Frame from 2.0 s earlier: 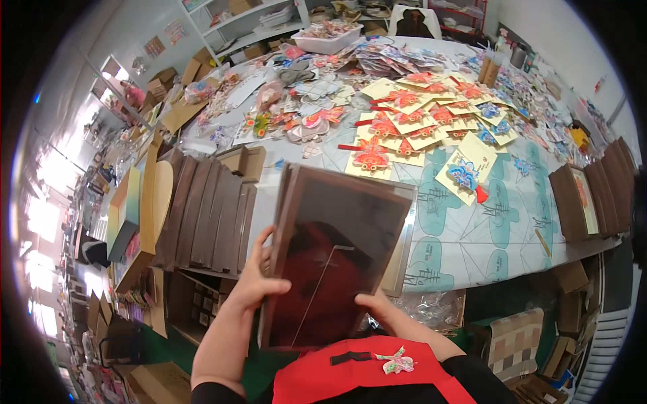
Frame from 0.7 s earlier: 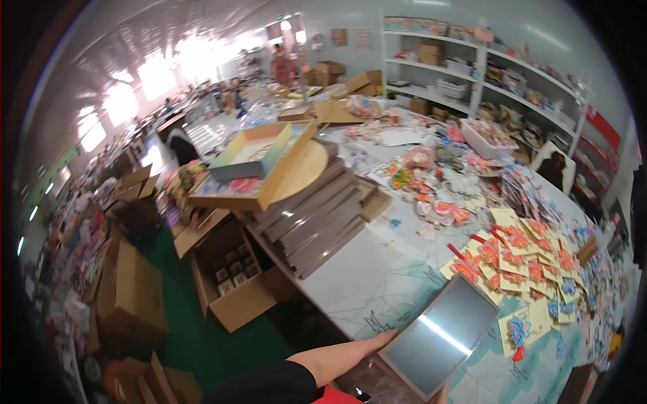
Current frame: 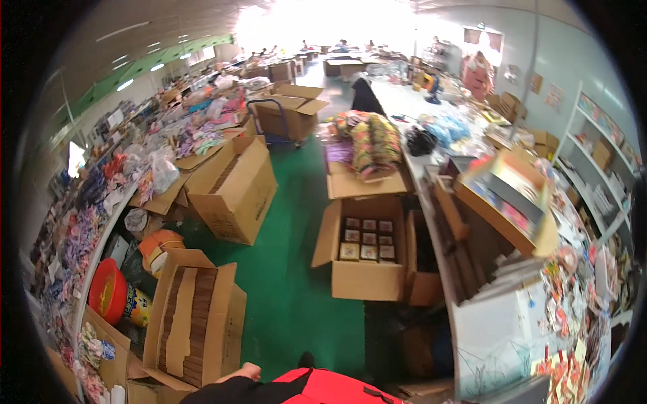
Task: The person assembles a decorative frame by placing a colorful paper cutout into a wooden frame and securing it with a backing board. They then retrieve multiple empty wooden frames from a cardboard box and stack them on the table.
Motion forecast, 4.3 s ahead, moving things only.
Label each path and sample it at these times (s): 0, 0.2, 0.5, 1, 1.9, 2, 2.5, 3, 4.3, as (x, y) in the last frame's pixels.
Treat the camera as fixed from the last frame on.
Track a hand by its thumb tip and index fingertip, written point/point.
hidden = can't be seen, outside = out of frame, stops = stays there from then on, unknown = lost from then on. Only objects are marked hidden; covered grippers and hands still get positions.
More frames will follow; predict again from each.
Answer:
left hand: (259, 371)/(261, 372) (259, 347)/(261, 344) (260, 284)/(261, 282) (215, 266)/(217, 265) (261, 144)/(262, 145) (266, 141)/(268, 142) (254, 132)/(254, 134) (275, 93)/(275, 92) (295, 125)/(291, 121)
right hand: (404, 398)/(410, 391) (383, 367)/(382, 368) (371, 354)/(371, 357) (343, 245)/(343, 248) (319, 182)/(319, 184) (323, 189)/(324, 191) (311, 117)/(311, 118) (305, 108)/(311, 110) (287, 105)/(286, 108)

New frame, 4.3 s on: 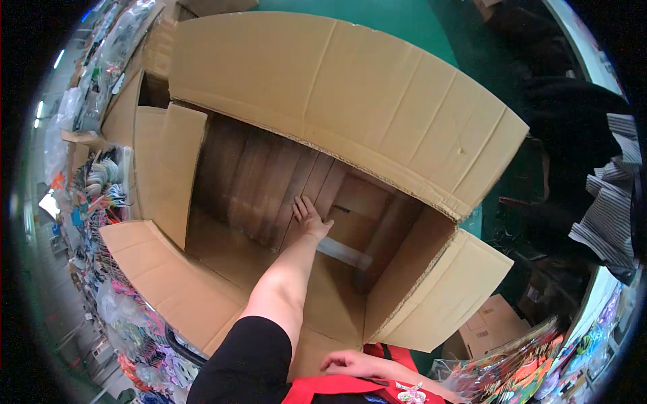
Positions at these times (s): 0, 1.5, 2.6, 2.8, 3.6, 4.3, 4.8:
bundle of wrapped brown wooden frames: (311, 197) (291, 196) (308, 226) (314, 235) (342, 237) (343, 259) (383, 384)
bundle of three brown wooden frames: (389, 240) (350, 236) (366, 282) (380, 299) (396, 354) (420, 370) outside
left hand: (330, 222)/(303, 196) (303, 213)/(277, 192) (308, 246)/(318, 205) (309, 258)/(327, 211) (313, 265)/(320, 213) (315, 290)/(317, 226) (313, 387)/(415, 391)
right hand: (327, 369)/(323, 366) (351, 237)/(331, 227) (327, 319)/(290, 296) (323, 336)/(285, 317) (407, 380)/(412, 355) (421, 399)/(445, 383) outside

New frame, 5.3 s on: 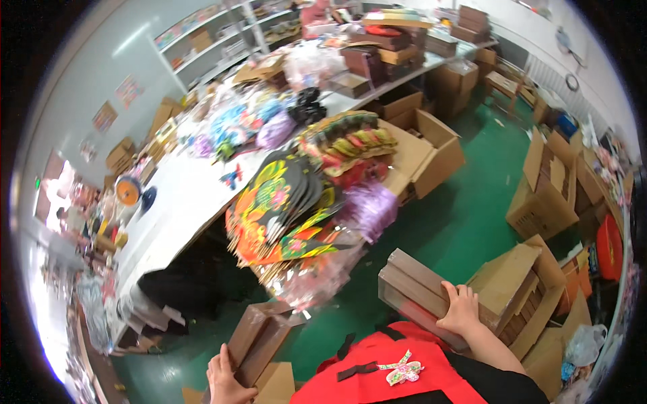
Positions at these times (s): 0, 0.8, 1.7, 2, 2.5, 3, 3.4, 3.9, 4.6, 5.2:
bundle of wrapped brown wooden frames: (255, 345) (426, 161) (470, 85) (466, 69) (456, 39) (441, 35) (436, 39) (437, 33) hidden hidden
bundle of three brown wooden frames: (430, 300) (526, 158) (534, 86) (520, 63) (510, 53) (494, 35) (482, 25) (457, 8) (446, 14) (443, 23)
left hand: (255, 391)/(222, 347) (419, 166)/(422, 133) (471, 79)/(459, 66) (469, 60)/(455, 55) (453, 31)/(440, 29) (434, 28)/(434, 31) (429, 31)/(429, 35) (437, 27)/(433, 31) (431, 35)/(430, 39) (434, 44)/(432, 47)
right hand: (440, 322)/(446, 284) (518, 238)/(534, 220) (541, 138)/(546, 130) (532, 105)/(539, 101) (522, 90)/(527, 88) (509, 65)/(513, 61) (498, 47)/(503, 44) (469, 21)/(465, 22) (445, 29)/(442, 31) (450, 53)/(449, 56)

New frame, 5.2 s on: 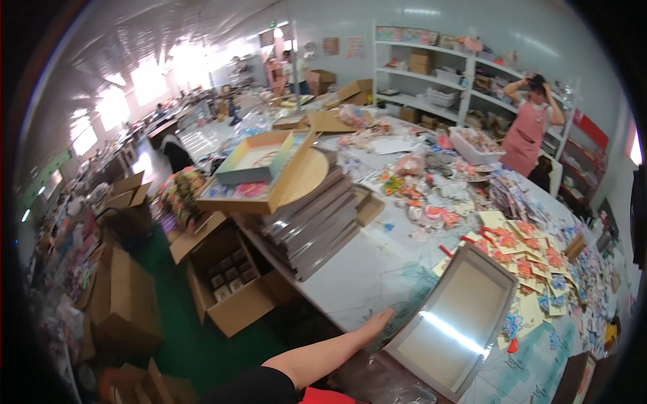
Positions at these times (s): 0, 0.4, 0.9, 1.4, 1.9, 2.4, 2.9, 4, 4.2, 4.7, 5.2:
left hand: (389, 312)/(395, 312) (236, 375)/(239, 372) (186, 383)/(188, 380) (151, 354)/(154, 354) (131, 345)/(134, 347) (113, 272)/(115, 273) (116, 248)/(118, 250) (111, 203)/(112, 203) (111, 197)/(112, 197) (126, 198)/(125, 200) (131, 218)/(126, 217)
right hand: (429, 372)/(422, 371) (386, 386)/(379, 387) (266, 362)/(269, 364) (246, 337)/(246, 338) (168, 282)/(170, 282) (163, 267)/(166, 270) (165, 247)/(169, 248) (135, 199)/(138, 195) (134, 197)/(136, 197) (120, 201)/(121, 203) (131, 201)/(131, 200)

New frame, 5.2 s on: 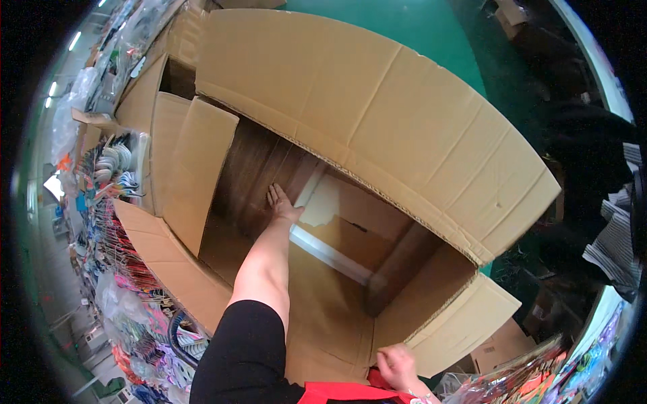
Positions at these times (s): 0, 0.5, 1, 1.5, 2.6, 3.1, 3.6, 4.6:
pair of wrapped brown wooden frames: (291, 192) (291, 192) (299, 197) (342, 232) (332, 237) (332, 244) (331, 251) (383, 346)
single brown wooden frame: (402, 268) (402, 268) (402, 268) (401, 274) (397, 280) (391, 274) (397, 277) outside
large open cardboard box: (323, 217) (321, 209) (332, 216) (344, 229) stops
left hand: (303, 207)/(274, 182) (299, 204)/(273, 182) (307, 217)/(288, 181) (338, 247)/(341, 209) (329, 250)/(348, 214) (326, 257)/(348, 221) (324, 262)/(348, 226) (329, 336)/(364, 293)
right hand: (380, 355)/(382, 351) (387, 345)/(388, 340) (386, 344)/(388, 335) (390, 273)/(401, 276) (397, 265)/(418, 264) (392, 253)/(415, 256) (381, 278)/(411, 278) outside

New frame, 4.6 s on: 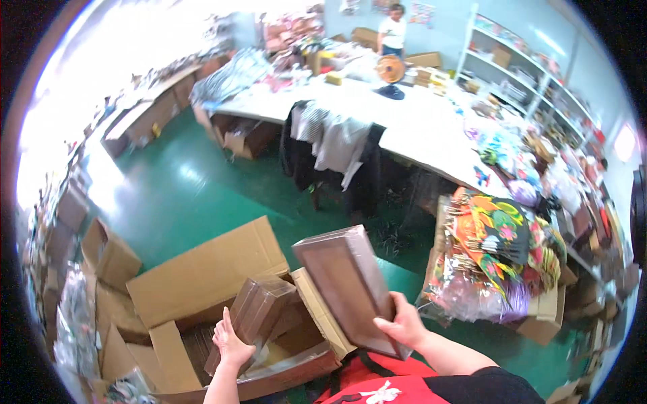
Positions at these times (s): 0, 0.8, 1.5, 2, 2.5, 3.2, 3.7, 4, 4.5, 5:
pair of wrapped brown wooden frames: (253, 321) (505, 338) (569, 331) (582, 331) (594, 322) (600, 308) (604, 300) (603, 297) (605, 297) (606, 304)
single brown wooden frame: (350, 291) (539, 392) outside outside hidden hidden (617, 323) (618, 303) (611, 283) (605, 275)
left hand: (252, 347)/(221, 309) (478, 350)/(517, 316) (562, 329)/(580, 311) (577, 334)/(587, 330) (591, 325)/(598, 311) (598, 312)/(603, 301) (603, 305)/(606, 289) (603, 303)/(604, 287) (606, 304)/(607, 293) (608, 312)/(610, 302)
right hand: (376, 321)/(389, 294) outside outside unknown

